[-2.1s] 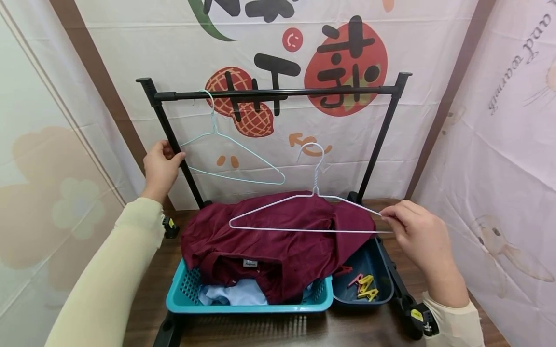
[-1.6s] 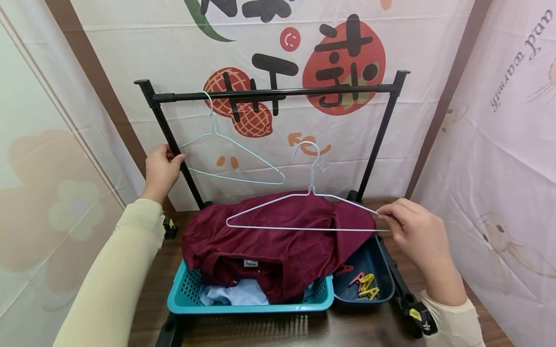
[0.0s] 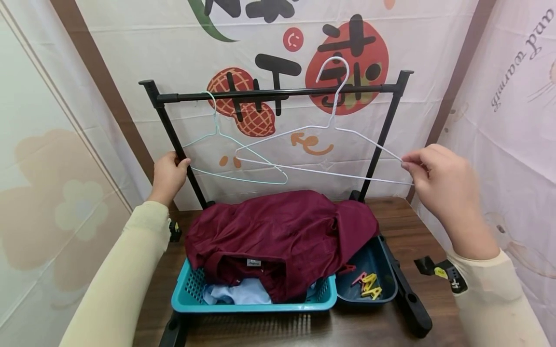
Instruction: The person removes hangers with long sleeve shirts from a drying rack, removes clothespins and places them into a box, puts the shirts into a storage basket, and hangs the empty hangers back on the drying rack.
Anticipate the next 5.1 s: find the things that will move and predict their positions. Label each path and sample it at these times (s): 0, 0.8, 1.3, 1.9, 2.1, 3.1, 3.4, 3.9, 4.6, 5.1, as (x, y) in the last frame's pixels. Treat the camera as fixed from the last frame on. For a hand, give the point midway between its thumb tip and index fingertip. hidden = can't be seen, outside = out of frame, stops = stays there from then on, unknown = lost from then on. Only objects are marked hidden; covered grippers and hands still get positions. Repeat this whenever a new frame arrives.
white wire hanger: (328, 147) (325, 134) (311, 142) (308, 149) (307, 152) (304, 145) (304, 138) (303, 141) (301, 148) (303, 148)
left hand: (175, 159) (177, 162) (177, 164) (178, 165) (178, 166) (179, 169) (180, 170) (180, 172) stops
right hand: (393, 160) (379, 145) (360, 148) (354, 155) (353, 158) (349, 150) (348, 145) (345, 147) (341, 155) (339, 158)

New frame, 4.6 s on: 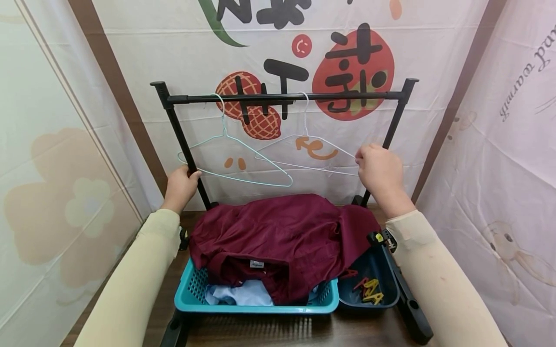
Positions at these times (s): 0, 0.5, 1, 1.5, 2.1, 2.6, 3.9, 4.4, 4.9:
left hand: (186, 174) (187, 175) (187, 176) (188, 177) (189, 178) (189, 180) (191, 182) (189, 182) (188, 190)
right hand: (347, 159) (344, 162) (341, 164) (345, 173) (350, 194) (344, 221) (349, 227) stops

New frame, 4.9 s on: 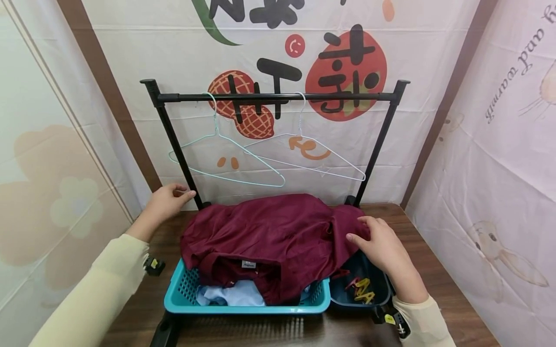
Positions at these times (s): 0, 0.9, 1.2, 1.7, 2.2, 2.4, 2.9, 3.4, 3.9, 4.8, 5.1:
maroon long sleeve shirt: (271, 243) (271, 243) (271, 243) (271, 243) (270, 242) (269, 242) (264, 238) (256, 234) (258, 244) (267, 240) (268, 238)
left hand: (180, 189) (181, 222) (184, 233) (184, 240) (184, 235) (186, 234) (180, 216) (189, 202) (229, 233) (237, 265) (240, 262)
right hand: (342, 226) (337, 231) (333, 232) (321, 241) (315, 251) (314, 247) (317, 226) (300, 211) (268, 239) (261, 264) (259, 271)

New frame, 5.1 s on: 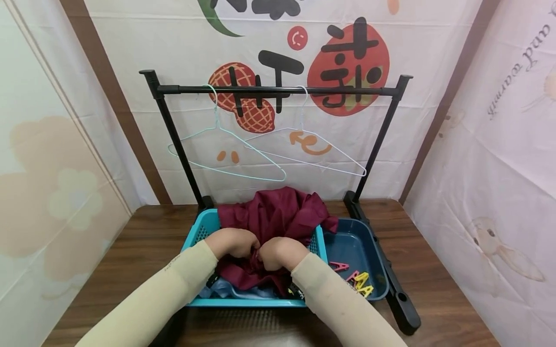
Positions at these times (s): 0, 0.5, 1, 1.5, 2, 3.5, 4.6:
maroon long sleeve shirt: (268, 233) (263, 240) (263, 240) (263, 242) (264, 235) (256, 251) (256, 252)
left hand: (240, 257) (238, 224) (237, 199) (242, 206) (235, 191) (234, 255) (238, 244)
right hand: (259, 266) (257, 252) (285, 200) (287, 208) (291, 187) (253, 255) (254, 252)

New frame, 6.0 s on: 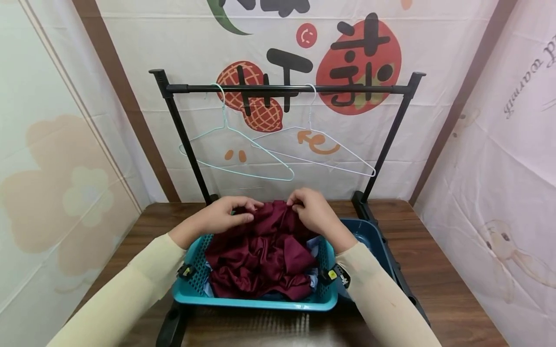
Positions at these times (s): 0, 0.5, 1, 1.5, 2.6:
maroon long sleeve shirt: (262, 250) (266, 265) (263, 267) (263, 263) (265, 261)
left hand: (243, 216) (254, 260) (237, 265) (236, 261) (238, 253)
right hand: (280, 206) (274, 265) (276, 258) (278, 245) (277, 243)

